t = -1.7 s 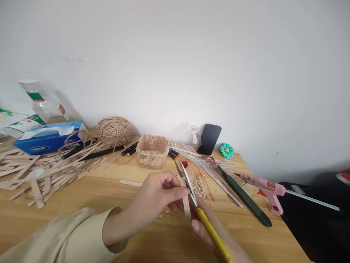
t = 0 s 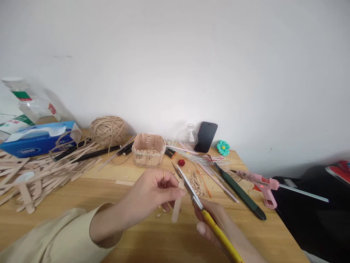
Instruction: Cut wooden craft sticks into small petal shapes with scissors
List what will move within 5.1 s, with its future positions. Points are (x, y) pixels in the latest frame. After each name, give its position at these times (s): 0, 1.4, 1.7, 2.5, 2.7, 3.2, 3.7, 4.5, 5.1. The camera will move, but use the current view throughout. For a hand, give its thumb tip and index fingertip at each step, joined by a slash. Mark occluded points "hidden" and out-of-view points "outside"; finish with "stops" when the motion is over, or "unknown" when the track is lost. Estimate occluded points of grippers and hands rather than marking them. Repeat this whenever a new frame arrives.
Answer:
scissors with yellow and red handles: (201, 207) (202, 206) (201, 207) (202, 208) (202, 208) (202, 211) (210, 205) (204, 209) (204, 212)
wooden craft stick: (178, 201) (174, 188) (173, 188) (169, 178) (165, 173) (167, 168) (178, 175) (175, 189) (176, 189)
left hand: (190, 193)/(178, 194) (183, 183)/(182, 185) (183, 182)/(183, 187) (180, 179)/(173, 179) (179, 176)/(172, 176) (177, 171)/(169, 171) (180, 173)/(169, 176) (185, 188)/(184, 189) (186, 190)/(183, 191)
right hand: (198, 223)/(200, 226) (194, 223)/(185, 221) (194, 221)/(185, 216) unknown

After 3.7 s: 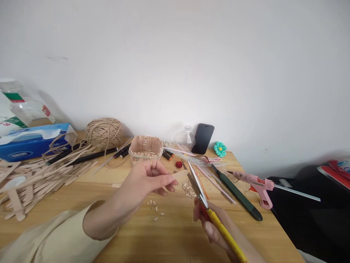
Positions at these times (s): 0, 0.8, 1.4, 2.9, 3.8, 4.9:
scissors with yellow and red handles: (207, 207) (201, 211) (201, 214) (199, 219) (202, 228) (209, 226)
wooden craft stick: (175, 178) (171, 192) (173, 192) (173, 200) (174, 211) hidden
left hand: (177, 175)/(166, 179) (182, 191)/(181, 192) (184, 193)/(180, 194) (186, 195)/(180, 208) (190, 204)/(182, 221) (176, 201)/(174, 206)
right hand: (202, 221)/(199, 224) (189, 224)/(201, 217) (191, 229)/(200, 220) (190, 235)/(196, 228) (195, 240)/(197, 244) (203, 224)/(219, 262)

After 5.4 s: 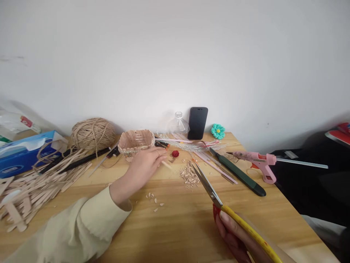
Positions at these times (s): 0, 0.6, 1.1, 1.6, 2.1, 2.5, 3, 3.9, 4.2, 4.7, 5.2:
scissors with yellow and red handles: (220, 205) (215, 206) (211, 205) (201, 174) (198, 172) (200, 174) (200, 173) (179, 188) (175, 186) stops
small wooden petal piece: hidden hidden hidden (172, 180) (171, 184) (172, 186) (172, 186) (158, 156) stops
left hand: (163, 156)/(168, 155) (156, 164)/(158, 168) (156, 166)/(159, 169) (171, 181)/(168, 177) (172, 184)/(168, 181) (172, 186)/(171, 188) (171, 186)/(171, 189) (158, 158)/(157, 159) stops
right hand: (217, 207)/(225, 240) (213, 209)/(215, 234) (208, 209)/(213, 233) (175, 187)/(179, 183) (169, 183)/(178, 182) (171, 188)/(178, 185) (171, 190)/(180, 189) (164, 201)/(171, 203) (159, 197)/(169, 202) (165, 194)/(179, 201) (167, 200)/(174, 205)

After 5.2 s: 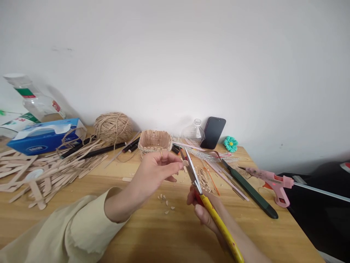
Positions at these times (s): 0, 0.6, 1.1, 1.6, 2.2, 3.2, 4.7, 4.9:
scissors with yellow and red handles: (201, 193) (200, 194) (198, 193) (199, 194) (200, 195) (201, 198) (202, 201) (202, 202)
small wooden petal piece: (185, 163) (184, 164) (182, 163) (183, 164) (183, 165) (184, 167) (183, 171) (184, 172)
left hand: (186, 163)/(184, 164) (185, 164)/(183, 166) (184, 162)/(183, 165) (185, 164)/(183, 166) (184, 164)/(183, 167) (185, 167)/(185, 168) (184, 170)/(183, 172) (185, 171)/(185, 174)
right hand: (196, 207)/(193, 212) (192, 204)/(193, 210) (191, 205)/(193, 211) (194, 206)/(192, 212) (191, 205)/(198, 215) (186, 202)/(202, 215) (186, 207)/(207, 221) (188, 211)/(209, 224)

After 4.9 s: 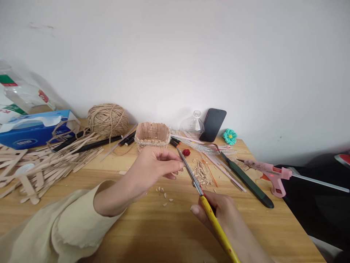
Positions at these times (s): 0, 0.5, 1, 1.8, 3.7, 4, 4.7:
scissors with yellow and red handles: (201, 194) (214, 185) (206, 183) (207, 184) hidden (211, 184) (214, 179)
small wooden petal piece: (183, 165) (170, 182) hidden hidden hidden hidden hidden
left hand: (184, 164)/(184, 167) (169, 182)/(169, 185) unknown
right hand: (187, 203)/(208, 216) (203, 189)/(212, 207) (194, 189)/(205, 202) (197, 185)/(206, 201) unknown

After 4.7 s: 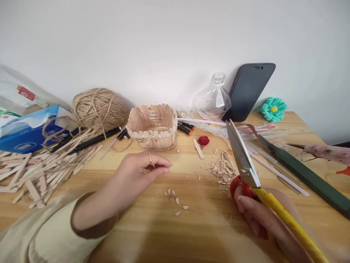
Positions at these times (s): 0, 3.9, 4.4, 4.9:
scissors with yellow and red handles: (256, 188) hidden (300, 183) (297, 188)
left hand: (166, 169)/(169, 169) (148, 159)/(153, 161) (164, 166)/(173, 161) (164, 171)/(173, 162)

